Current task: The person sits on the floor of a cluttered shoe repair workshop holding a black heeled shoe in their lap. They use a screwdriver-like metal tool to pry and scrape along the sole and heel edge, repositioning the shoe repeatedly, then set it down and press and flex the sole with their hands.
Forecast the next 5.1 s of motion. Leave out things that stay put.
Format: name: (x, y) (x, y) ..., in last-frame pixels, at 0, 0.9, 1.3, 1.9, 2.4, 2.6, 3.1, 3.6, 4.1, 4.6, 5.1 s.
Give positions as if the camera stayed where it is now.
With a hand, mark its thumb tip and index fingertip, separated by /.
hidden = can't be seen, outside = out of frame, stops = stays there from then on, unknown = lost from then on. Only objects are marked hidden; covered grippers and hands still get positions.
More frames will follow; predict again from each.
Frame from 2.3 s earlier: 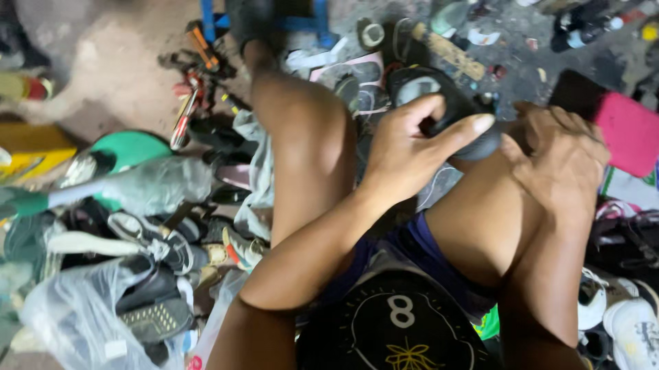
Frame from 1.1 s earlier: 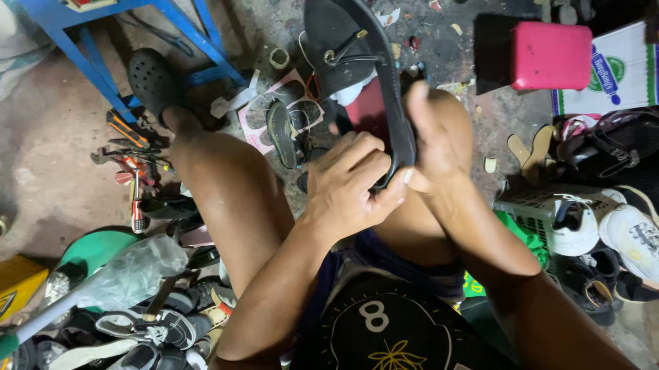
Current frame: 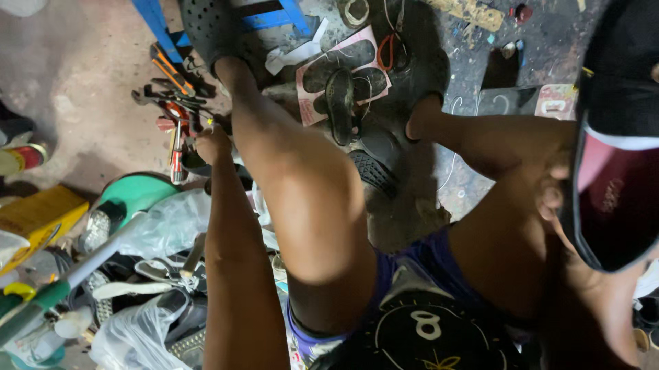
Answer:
black heeled loafer with gold trim: (616, 134) (568, 138) (517, 145) (481, 235) (519, 268) (490, 237) (462, 233) (408, 230) (453, 225) (465, 195) (486, 222)
screwdriver with yellow and black handle: hidden (207, 174) (195, 201) (486, 113) (584, 180) outside (601, 225) (614, 258) (512, 243) (509, 225) (471, 239)
left hand: (216, 106)/(212, 123) (213, 165)/(219, 185) (228, 199)/(229, 180) (511, 204)/(510, 140) (538, 234)/(547, 158) (522, 237)/(520, 181) (482, 208)/(478, 175) (329, 160)/(382, 145) (369, 175)/(422, 131) (403, 191)/(458, 200) (463, 246)/(458, 247)
right hand: outside/(558, 183) outside/(549, 150) (607, 173)/(531, 144) (565, 221)/(477, 166) (586, 191)/(552, 192) outside (596, 243)/(582, 202) (584, 274)/(569, 257) (506, 274)/(492, 247) (458, 248)/(484, 240) (430, 236)/(446, 215)

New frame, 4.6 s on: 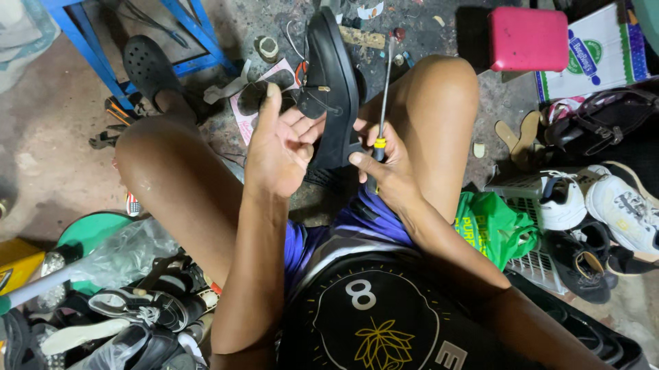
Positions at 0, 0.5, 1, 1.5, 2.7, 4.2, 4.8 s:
black heeled loafer with gold trim: (329, 98) (359, 122) (350, 103) (313, 93) (333, 91) stops
screwdriver with yellow and black handle: (382, 125) (372, 159) (449, 81) (412, 53) (409, 90) hidden hidden
left hand: (271, 89)/(322, 99) (326, 121)/(329, 130) (332, 122)/(328, 121) (286, 99)/(282, 110) (337, 73)/(320, 86) (343, 83)/(322, 85) (341, 82)/(322, 89)
right hand: (354, 158)/(371, 145) (340, 167)/(346, 144) (409, 98)/(431, 103) (378, 69)/(398, 62) (403, 102)/(406, 83) (372, 87)/(370, 86) (371, 101)/(369, 97)

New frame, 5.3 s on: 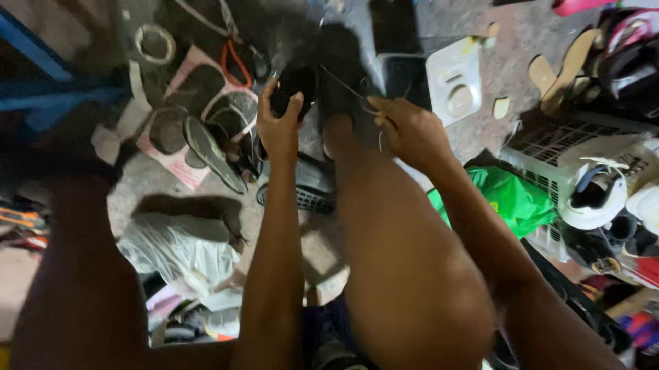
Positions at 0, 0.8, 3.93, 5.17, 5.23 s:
black heeled loafer with gold trim: (291, 98) outside (255, 287) (291, 95) (291, 96)
screwdriver with yellow and black handle: (369, 106) outside hidden (364, 101) (363, 101)
left hand: (298, 94)/(278, 81) outside (279, 291)/(233, 248) (297, 90)/(272, 86) (296, 90)/(271, 85)
right hand: (380, 122)/(372, 101) outside unknown

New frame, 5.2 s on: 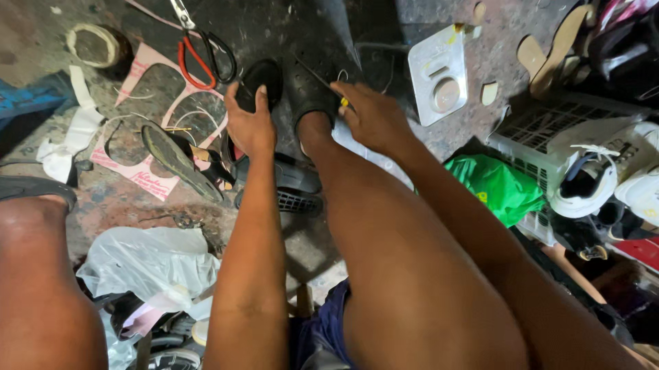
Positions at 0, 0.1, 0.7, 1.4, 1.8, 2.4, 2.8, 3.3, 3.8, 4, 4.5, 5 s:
black heeled loafer with gold trim: (257, 90) (258, 92) (256, 92) (255, 91) (256, 93) (256, 94) (257, 91) (274, 125) outside outside outside outside
screwdriver with yellow and black handle: (338, 97) (337, 95) (323, 87) (319, 86) (317, 85) (315, 94) (339, 107) (391, 136) outside outside outside outside
left hand: (263, 84)/(235, 81) (262, 84)/(234, 80) (262, 86)/(235, 79) (264, 80)/(233, 74) (262, 82)/(232, 75) (261, 86)/(232, 79) (263, 84)/(234, 77) (270, 128)/(237, 87) outside outside outside outside
right hand: (341, 110)/(333, 82) (340, 108)/(331, 83) (333, 98)/(321, 80) (318, 78)/(313, 72) (324, 93)/(314, 77) (324, 103)/(314, 89) (321, 102)/(314, 87) (407, 164)/(390, 131) outside outside outside outside

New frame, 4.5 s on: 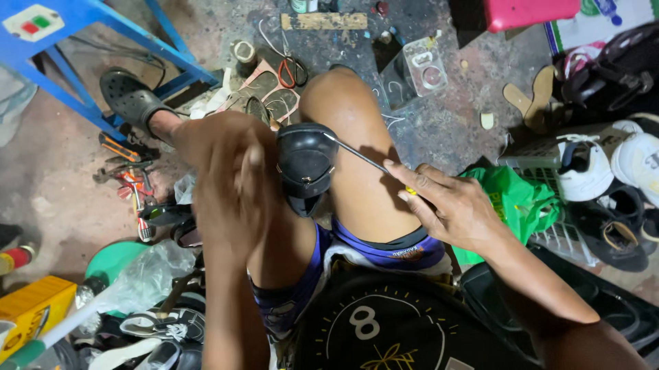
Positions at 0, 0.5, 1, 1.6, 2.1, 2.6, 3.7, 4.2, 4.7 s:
black heeled loafer with gold trim: (306, 166) (319, 171) (327, 169) (334, 168) (327, 142) (319, 161) (330, 155) (331, 127) (309, 142)
screwdriver with yellow and black handle: (394, 177) (409, 184) (409, 185) (409, 186) (399, 171) (403, 181) (398, 183) (393, 180) (396, 175)
left hand: (256, 152)/(247, 129) (323, 121)/(318, 133) (328, 124)/(329, 135) (329, 139)/(326, 142) (319, 115)/(325, 113) (318, 139)/(327, 131) (320, 144)/(327, 137) (322, 118)/(324, 115) (315, 107)/(323, 112)
right hand: (408, 199)/(391, 163) (419, 203)/(408, 171) (419, 204)/(408, 173) (427, 222)/(407, 183) (408, 197)/(400, 164) (418, 205)/(405, 174) (428, 215)/(409, 181) (398, 200)/(392, 167) (402, 194)/(394, 162)

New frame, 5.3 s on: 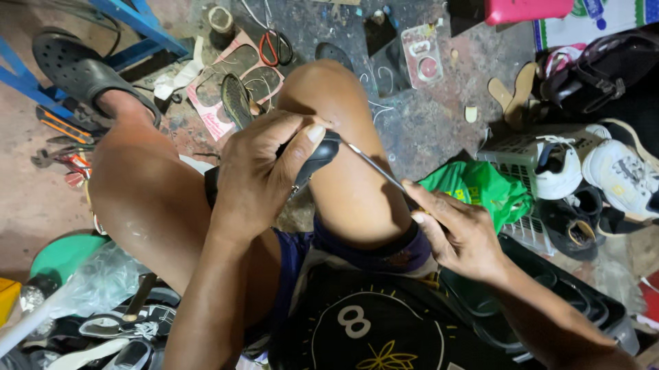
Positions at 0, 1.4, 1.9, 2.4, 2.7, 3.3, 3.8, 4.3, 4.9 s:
black heeled loafer with gold trim: (304, 166) (307, 168) (303, 171) (313, 170) (314, 171) (315, 171) (318, 170) (314, 177) (306, 176)
left hand: (315, 130)/(318, 124) (316, 138)/(314, 137) (317, 140)/(316, 138) (320, 145)/(318, 138) (315, 152)/(314, 142) (321, 142)/(314, 142) (323, 149)/(316, 144) (314, 152)/(315, 148) (310, 150)/(312, 146)
right hand: (416, 216)/(411, 185) (410, 228)/(392, 186) (428, 224)/(414, 182) (437, 237)/(410, 183) (423, 232)/(397, 181) (421, 230)/(406, 191) (430, 237)/(398, 190) (422, 227)/(403, 185) (432, 225)/(402, 186)

